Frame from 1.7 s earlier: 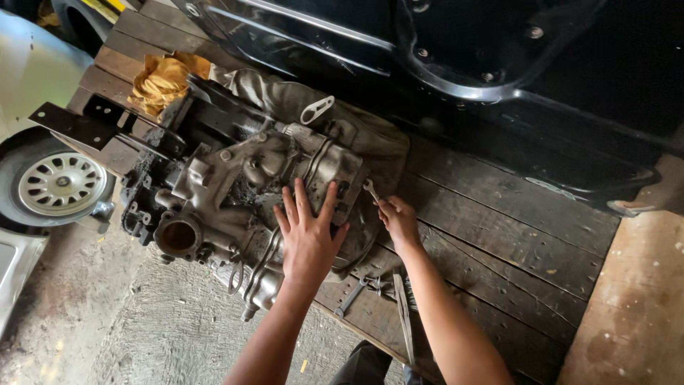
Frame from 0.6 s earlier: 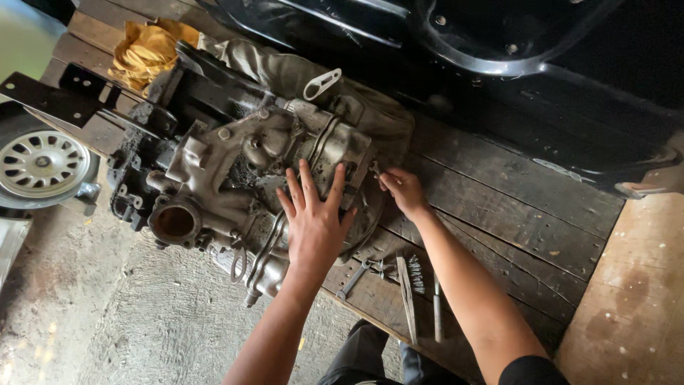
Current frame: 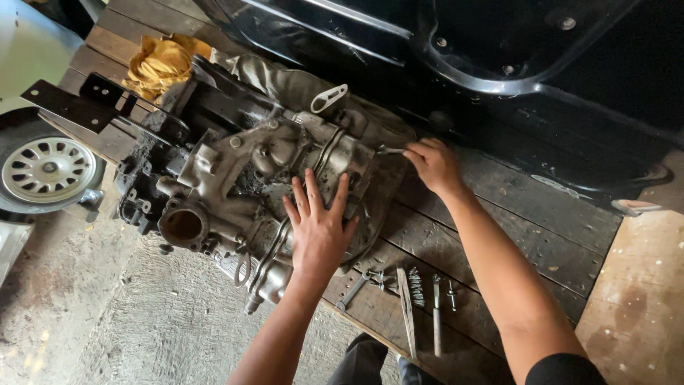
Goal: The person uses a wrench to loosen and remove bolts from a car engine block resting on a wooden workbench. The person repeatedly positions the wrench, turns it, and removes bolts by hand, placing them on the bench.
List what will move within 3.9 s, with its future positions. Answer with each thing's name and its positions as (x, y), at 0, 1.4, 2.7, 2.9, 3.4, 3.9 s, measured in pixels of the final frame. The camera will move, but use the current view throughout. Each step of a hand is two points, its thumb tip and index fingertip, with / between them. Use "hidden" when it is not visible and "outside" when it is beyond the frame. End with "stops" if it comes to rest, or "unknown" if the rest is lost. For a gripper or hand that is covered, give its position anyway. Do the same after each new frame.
small silver wrench: (398, 151) (385, 179) (380, 186) (378, 185) (378, 180) (385, 174)
right hand: (407, 150)/(411, 144) (389, 180)/(387, 184) (383, 189)/(378, 197) (380, 188)/(375, 197) (381, 184)/(377, 191) (389, 176)/(388, 175)

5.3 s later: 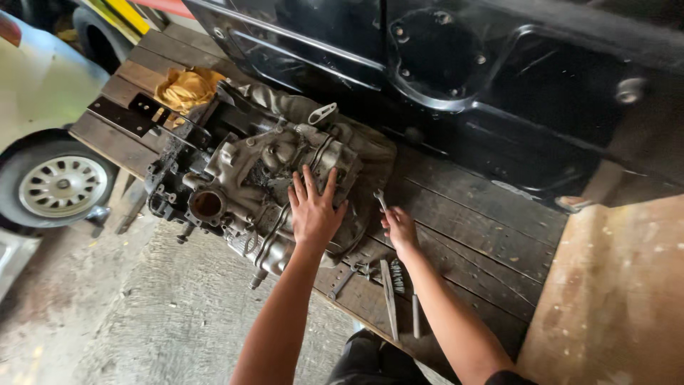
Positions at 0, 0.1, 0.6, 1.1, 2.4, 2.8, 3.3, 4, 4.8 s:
small silver wrench: (383, 203) (376, 198) (364, 191) (362, 192) (371, 180) (372, 176) (382, 201) (364, 198) (357, 198)
right hand: (387, 212)/(382, 213) (380, 205)/(375, 207) (370, 197)/(364, 200) (368, 194)/(363, 198) (378, 179)/(375, 174) (384, 173)/(383, 170) (386, 209)/(382, 210) (368, 203)/(364, 206) (361, 202)/(354, 206)

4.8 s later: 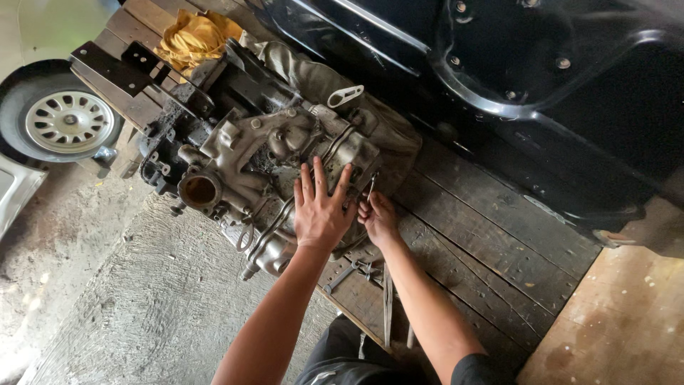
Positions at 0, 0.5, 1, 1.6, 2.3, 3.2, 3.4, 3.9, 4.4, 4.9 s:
small silver wrench: (371, 188) (392, 171) (385, 190) (380, 187) (374, 187) (384, 181) (391, 175) (406, 180) (382, 188) (377, 188)
right hand: (374, 194)/(366, 197) (400, 174)/(399, 178) (388, 197)/(383, 202) (383, 194)/(378, 198) (376, 192)/(367, 197) (387, 185)/(383, 191) (397, 177)/(397, 175) (409, 185)/(404, 192) (385, 193)/(378, 199) (380, 192)/(374, 195)

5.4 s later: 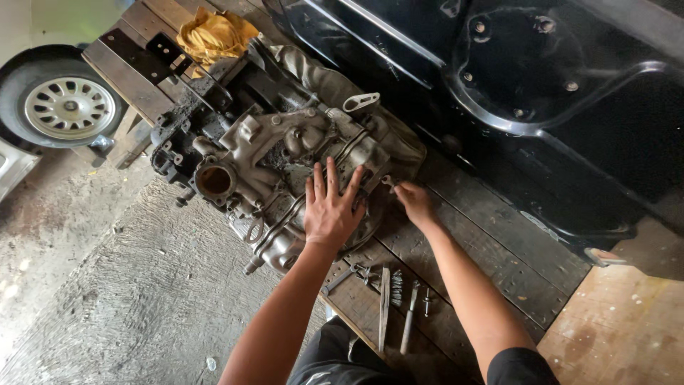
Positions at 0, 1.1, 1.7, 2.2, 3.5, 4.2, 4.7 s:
right hand: (396, 186)/(393, 191) (389, 200)/(382, 204) (387, 198)/(380, 202) (385, 196)/(378, 201) (399, 201)/(395, 204) (384, 196)/(377, 200) (386, 193)/(381, 197)

